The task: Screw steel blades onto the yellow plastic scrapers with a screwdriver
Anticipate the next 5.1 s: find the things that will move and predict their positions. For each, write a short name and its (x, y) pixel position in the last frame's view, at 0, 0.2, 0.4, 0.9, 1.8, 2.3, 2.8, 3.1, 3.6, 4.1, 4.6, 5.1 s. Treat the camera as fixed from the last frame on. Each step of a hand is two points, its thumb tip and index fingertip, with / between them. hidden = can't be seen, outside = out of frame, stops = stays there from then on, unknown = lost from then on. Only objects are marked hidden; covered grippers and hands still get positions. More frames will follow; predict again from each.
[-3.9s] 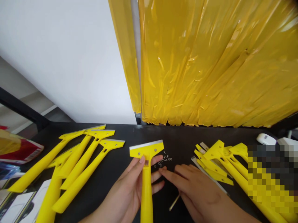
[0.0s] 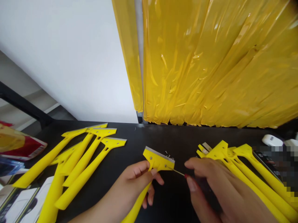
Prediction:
yellow plastic scraper: (145, 189) (144, 187) (146, 187) (146, 184) (147, 185) (147, 185) (148, 190) (150, 192) (151, 196) stops
screwdriver with dark handle: (190, 178) (184, 166) (179, 154) (179, 153) (179, 151) (182, 153) (172, 153) (176, 151) (175, 158) (176, 157) (179, 161) (178, 164)
left hand: (160, 168)/(161, 180) (156, 163)/(160, 175) (157, 165)/(157, 173) (157, 165)/(159, 177) (157, 166)/(159, 177) (158, 165)/(159, 179) (160, 170)/(161, 184) (162, 176)/(162, 190) (164, 177)/(164, 192) (165, 178)/(165, 191) (166, 179)/(165, 190) (165, 177)/(165, 192)
right hand: (189, 176)/(185, 165) (182, 162)/(174, 152) (175, 151)/(167, 143) (178, 154)/(171, 149) (177, 151)/(174, 151) (182, 151)/(173, 149) (173, 156)/(165, 156) (175, 150)/(167, 149) (176, 162)/(164, 158) (173, 158)/(170, 157) (176, 160)/(172, 160) (178, 165)/(168, 167)

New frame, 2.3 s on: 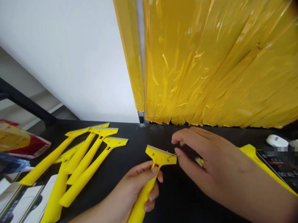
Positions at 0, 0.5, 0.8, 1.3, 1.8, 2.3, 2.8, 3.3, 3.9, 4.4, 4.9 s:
yellow plastic scraper: (149, 185) (149, 189) (152, 191) (153, 195) (153, 195) (153, 195) (154, 195) (152, 193) (136, 184) (140, 182) (142, 173)
screwdriver with dark handle: (183, 152) (174, 153) (177, 150) (176, 157) (177, 157) (180, 161) (179, 163) (197, 163) (186, 201) outside outside
left hand: (159, 165)/(161, 178) (161, 169)/(162, 184) (163, 175)/(164, 190) (166, 176)/(166, 191) (166, 178)/(166, 190) (168, 179)/(166, 189) (166, 177)/(167, 192) (164, 175)/(165, 188) (148, 164)/(153, 173) (151, 168)/(154, 177) (150, 176)/(161, 161)
right hand: (183, 150)/(174, 149) (174, 155)/(166, 156) (177, 149)/(168, 148) (177, 161)/(165, 157) (174, 158)/(172, 157) (177, 159)/(173, 160) (179, 164)/(169, 166) (191, 161)/(178, 153) (178, 207)/(169, 194) (178, 177)/(170, 168) (165, 173)/(176, 185)

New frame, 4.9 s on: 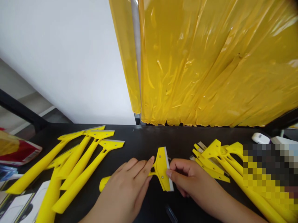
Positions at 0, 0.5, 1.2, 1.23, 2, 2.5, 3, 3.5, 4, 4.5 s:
yellow plastic scraper: (139, 174) (135, 174) (136, 175) (135, 172) (136, 175) (133, 173) (136, 177) stops
screwdriver with dark handle: (175, 219) (175, 219) (175, 219) (175, 219) (175, 219) (175, 217) (184, 165) (186, 169) (182, 168) (183, 167)
yellow blade clamp plate: (162, 168) (159, 168) (171, 157) (177, 154) (180, 151) stops
steel scraper blade: (169, 168) (166, 168) (178, 157) (183, 154) (185, 151) stops
left hand: (147, 177)/(157, 161) (144, 176)/(155, 163) (145, 174)/(153, 159) (145, 173)/(152, 158) (146, 176)/(154, 161) (144, 173)/(151, 161) (147, 179)/(158, 166) (147, 178)/(156, 166) (146, 178)/(156, 165) (146, 177)/(154, 164)
right hand: (162, 173)/(172, 183) (161, 172)/(170, 181) (174, 161)/(179, 169) (177, 159)/(181, 167) (196, 146)/(188, 143) (175, 222)/outside (187, 174)/(180, 164) (191, 176)/(183, 167) (191, 175)/(183, 167) (188, 173)/(179, 164)

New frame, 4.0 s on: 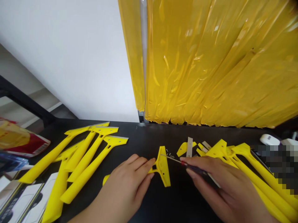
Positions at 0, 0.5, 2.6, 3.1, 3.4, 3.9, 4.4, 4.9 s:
yellow plastic scraper: (139, 172) (139, 172) (236, 172) (236, 172) (236, 172) hidden hidden hidden
yellow plastic scraper: (95, 164) (95, 164) (111, 175) (146, 186) (145, 185) (141, 182) (138, 182) (138, 184)
screwdriver with dark handle: (188, 165) (188, 165) (207, 202) (196, 170) (191, 165) (181, 156) (170, 150) (171, 152)
left hand: (150, 174)/(159, 162) (149, 173)/(158, 161) (132, 158)/(124, 161) (160, 171)/(153, 187) (160, 171)/(153, 185) (155, 163)/(152, 177) (154, 162)/(151, 173) (151, 160)/(150, 172)
right hand: (196, 174)/(188, 165) (193, 171)/(183, 162) (199, 187)/(205, 198) (208, 178)/(199, 172) unknown

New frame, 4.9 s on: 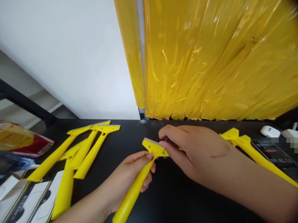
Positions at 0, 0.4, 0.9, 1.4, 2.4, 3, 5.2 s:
yellow plastic scraper: (142, 177) (142, 176) (142, 176) (142, 177) (145, 184) (145, 183) (139, 179)
screwdriver with dark handle: (173, 144) (175, 146) (175, 143) (178, 145) (171, 150) (171, 146) (199, 129)
left hand: (154, 154)/(153, 166) (156, 156)/(155, 167) (156, 155)/(154, 166) (155, 156)/(155, 167) (161, 164)/(160, 179) (161, 164)/(161, 176) (154, 162)/(155, 170)
right hand: (168, 145)/(165, 145) (174, 149)/(168, 148) (173, 147)/(166, 143) (175, 144)/(169, 146) (167, 151)/(161, 147) (166, 146)/(163, 142) (202, 128)/(200, 128)

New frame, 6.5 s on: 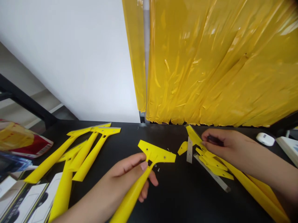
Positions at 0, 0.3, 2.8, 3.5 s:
yellow plastic scraper: (140, 183) (150, 191) (248, 172) (248, 172)
yellow plastic scraper: (94, 153) (94, 153) (147, 190) (143, 196)
screwdriver with dark handle: hidden (208, 140) (196, 189) (189, 177)
left hand: (151, 161)/(155, 175) (159, 172)/(159, 180) (160, 170)/(154, 187) (161, 172)/(154, 186)

